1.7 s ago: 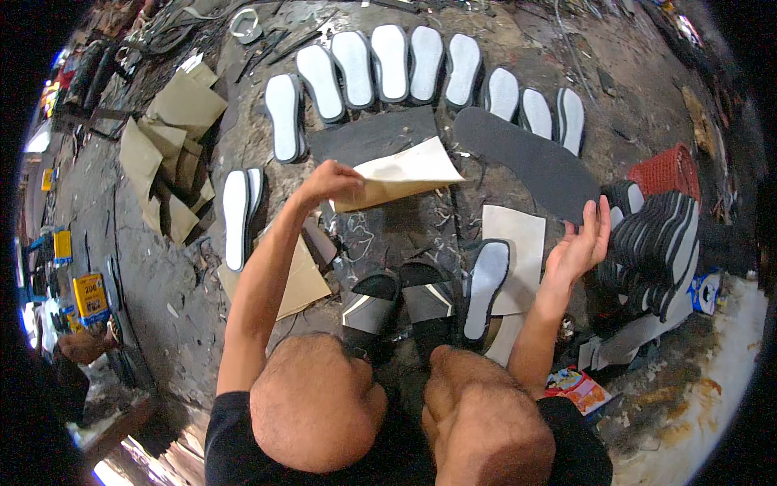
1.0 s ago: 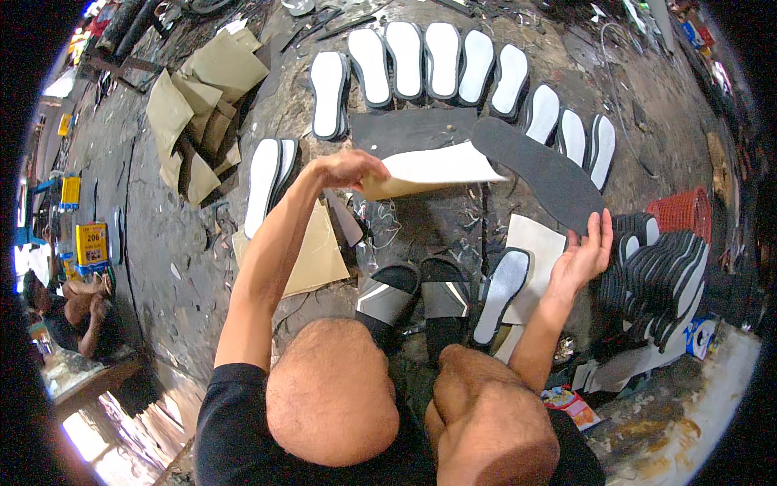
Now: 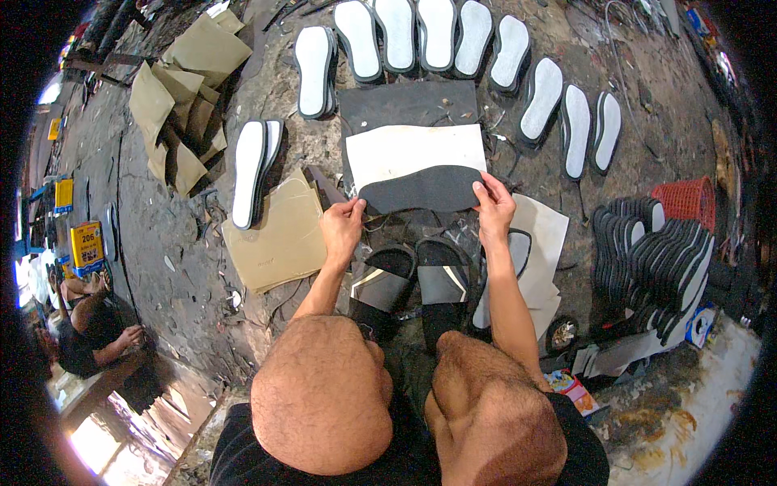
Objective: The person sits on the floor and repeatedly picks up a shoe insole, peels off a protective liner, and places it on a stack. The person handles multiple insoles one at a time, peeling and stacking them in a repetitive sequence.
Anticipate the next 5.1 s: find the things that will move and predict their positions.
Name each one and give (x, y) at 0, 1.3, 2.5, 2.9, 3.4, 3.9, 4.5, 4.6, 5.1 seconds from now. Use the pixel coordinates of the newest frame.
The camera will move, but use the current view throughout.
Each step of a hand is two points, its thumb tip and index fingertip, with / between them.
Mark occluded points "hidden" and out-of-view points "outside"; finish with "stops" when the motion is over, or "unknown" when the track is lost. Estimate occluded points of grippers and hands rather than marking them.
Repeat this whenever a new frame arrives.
tan sheet with white backing: (415, 156) (434, 156) (438, 143) (434, 170) (434, 170) (408, 149) (415, 174) stops
black insole with white pad: (420, 191) (450, 162) hidden (412, 148) (412, 148) (412, 147) (412, 146) (414, 147) (415, 152)
black insole with white pad: (500, 277) (500, 277) (500, 277) (500, 277) (442, 193) (524, 151) (437, 181) (426, 184) (421, 193)
left hand: (362, 202)/(355, 200) (410, 195)/(418, 174) (379, 185)/(400, 157) (399, 234)/(406, 220) (376, 192)/(363, 169) (360, 140)/(356, 146) (364, 185)/(365, 175) (363, 191)/(356, 180) (372, 196)/(359, 189)
right hand: (475, 184)/(482, 173) (530, 181)/(548, 172) (470, 218)/(477, 186) (498, 239)/(535, 214) (499, 199)/(510, 178) (575, 197)/(591, 187) (495, 186)/(507, 167) (482, 182)/(491, 163) (473, 188)/(482, 177)

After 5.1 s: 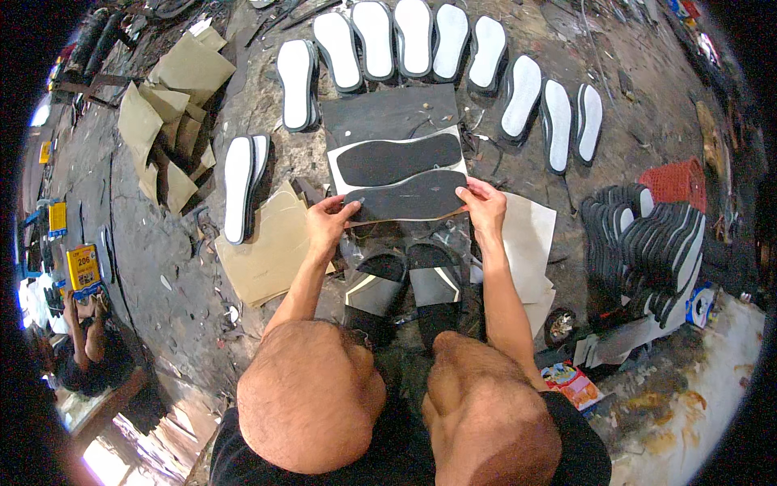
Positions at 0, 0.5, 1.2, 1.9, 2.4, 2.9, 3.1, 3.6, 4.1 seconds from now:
tan sheet with white backing: (398, 174) (400, 174) (402, 175) (294, 192) (260, 279) (289, 238) (293, 231) (345, 200) (363, 237)
black insole with white pad: (398, 158) (397, 159) (397, 158) (330, 175) (192, 226) hidden hidden hidden hidden
black insole with white pad: (407, 198) (406, 198) (405, 197) (377, 188) (319, 170) (343, 154) (355, 143) hidden hidden
left hand: (359, 204)/(346, 198) (357, 204)/(344, 200) (358, 204)/(344, 199) (297, 119)/(329, 102) (239, 112)/(293, 66) (259, 132)/(315, 85) (267, 133)/(327, 83) (207, 119)/(225, 99) (323, 221)/(312, 179)
right hand: (458, 189)/(466, 177) (456, 189)/(464, 178) (455, 189)/(477, 179) (358, 327)/(329, 309) (379, 295)/(373, 304) (378, 189)/(396, 175) (382, 183)/(403, 159) (353, 197)/(396, 107) (367, 215)/(369, 178)

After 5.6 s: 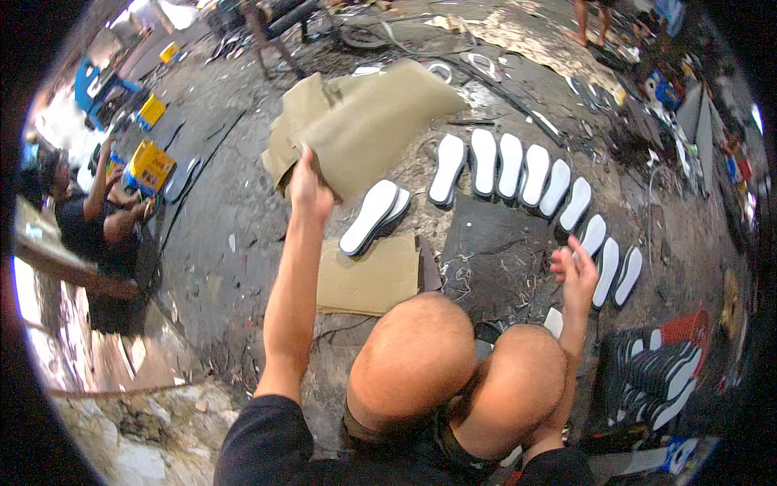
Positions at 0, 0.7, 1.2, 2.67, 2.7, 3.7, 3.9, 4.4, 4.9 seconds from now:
tan sheet with white backing: (370, 124) (364, 102) stops
black insole with white pad: (368, 217) (372, 211) (406, 153) (416, 165) stops
black insole with white pad: (393, 210) (394, 207) (419, 150) (429, 167) (429, 167) (429, 167) (429, 167) (429, 167) hidden
tan sheet with white backing: (367, 275) (367, 275) (367, 275) (375, 265) (375, 265) (371, 263) (376, 259) (390, 266) (559, 238)
stack of tan sheets: (367, 278) (367, 278) (367, 278) (369, 268) (368, 269) (366, 266) (371, 262) (361, 268) (373, 278)
left hand: (308, 146)/(327, 139) (366, 238)/(340, 216) (416, 180)/(390, 160) (336, 289)/(332, 257) (338, 291)/(334, 259) (321, 282)/(327, 277) (328, 284)/(336, 286) (326, 291)/(324, 291) (323, 339)/(304, 327)
right hand: (564, 251)/(569, 239) (527, 325)/(540, 300) (522, 341)/(534, 318) (528, 393)/(534, 370) (527, 392)/(533, 369) (342, 308)/(351, 288) (354, 295)/(358, 285) (439, 255)/(435, 259) (598, 248)/(589, 245)

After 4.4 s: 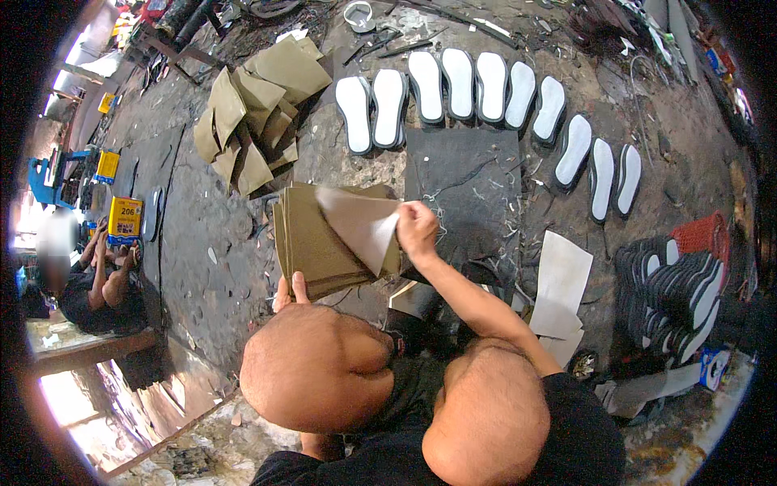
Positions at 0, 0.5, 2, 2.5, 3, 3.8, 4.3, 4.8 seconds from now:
black insole with white pad: (354, 114) (354, 114) (340, 148) (289, 160) (603, 204) (601, 231) (638, 242) (511, 210)
black insole with white pad: (368, 112) hidden (356, 128) (362, 151) stops
tan sheet with white backing: (361, 227) (539, 154) (443, 201) (443, 201) (461, 207) (445, 205) (479, 195) (468, 200)
stack of tan sheets: (322, 245) (335, 254) stops
left hand: (294, 280)/(295, 279) (309, 327)/(292, 318) (363, 186)/(335, 166) (276, 219)/(293, 188) (408, 235)/(412, 220) (405, 225)/(392, 214) (436, 214)/(429, 197) (417, 220)/(404, 212)
right hand: (405, 203)/(404, 208) (587, 160)/(575, 157) (352, 164)/(361, 155) (357, 176)/(365, 164) (633, 233)/(648, 234) (631, 266)/(636, 271) (660, 280)/(676, 300) (546, 227)/(569, 210)

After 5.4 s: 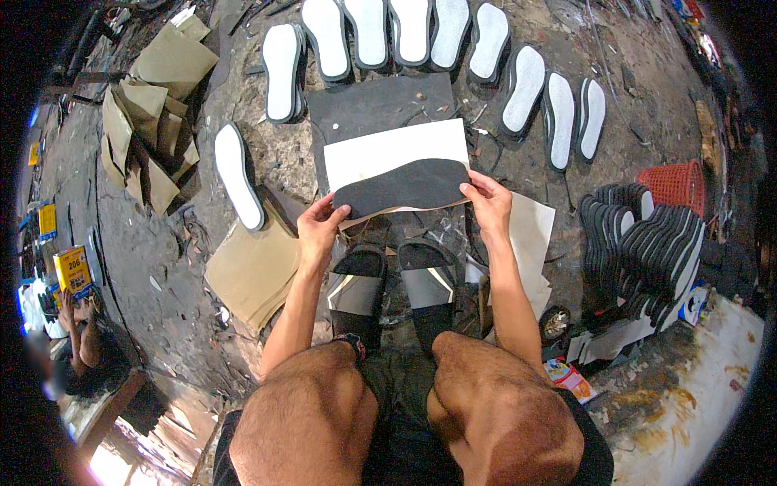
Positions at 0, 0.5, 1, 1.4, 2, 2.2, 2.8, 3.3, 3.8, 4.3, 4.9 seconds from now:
black insole with white pad: (401, 188) (402, 189) (405, 187) hidden hidden hidden (361, 164) (373, 131) hidden hidden hidden
tan sheet with white backing: (396, 162) (395, 161) (399, 160) (295, 196) (305, 210) (301, 226) (316, 274) (305, 245) (357, 215) (391, 228) (402, 240)
left hand: (347, 208)/(334, 196) (350, 207)/(335, 196) (352, 205)/(338, 192) (293, 146)/(323, 128) (268, 139)/(329, 90) (271, 145)/(328, 102) (291, 120)/(355, 93) (285, 126)/(352, 87) (298, 114)/(301, 102) (342, 191)/(340, 166) (333, 203)/(336, 172)
right hand: (462, 186)/(468, 171) (463, 188)/(469, 175) (461, 189)/(477, 179) (381, 307)/(374, 305) (386, 155)/(407, 74) (372, 162)/(385, 110) (392, 202)/(401, 183) (391, 169)/(408, 151) (368, 190)/(402, 117) (393, 199)/(390, 172) (392, 178)/(382, 159)

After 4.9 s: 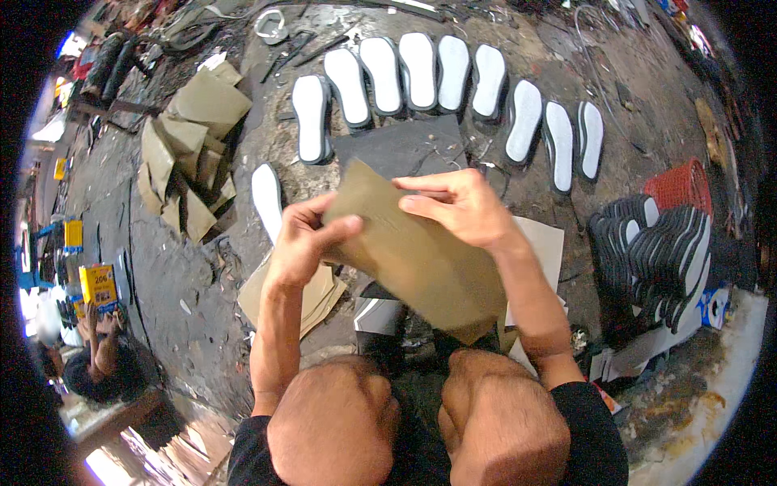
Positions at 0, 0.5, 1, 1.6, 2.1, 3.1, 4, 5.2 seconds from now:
black insole with white pad: (267, 200) (267, 200) (267, 200) (267, 202) (211, 205) (263, 178) stops
tan sheet with white backing: (415, 253) (384, 213) (167, 138) stops
tan sheet with white backing: (286, 293) (286, 293) (286, 293) (286, 293) (282, 285) (275, 267) (281, 267) (450, 170)
stack of tan sheets: (291, 295) (291, 295) (291, 295) (291, 295) (291, 295) (277, 287) (279, 293) (290, 291)
left hand: (358, 223)/(359, 199) (248, 215)/(267, 214) (255, 303)/(244, 309) (293, 226)/(263, 229) (244, 215)/(229, 222) (261, 322)/(246, 305) (273, 322)/(257, 301) (279, 254)/(247, 243)
right hand: (405, 202)/(397, 188) (474, 151)/(476, 108) (526, 264)/(524, 242) (564, 393)/(565, 372) (490, 331)/(480, 304) (265, 330)/(274, 307) (268, 310)/(269, 293) (487, 168)/(478, 155)

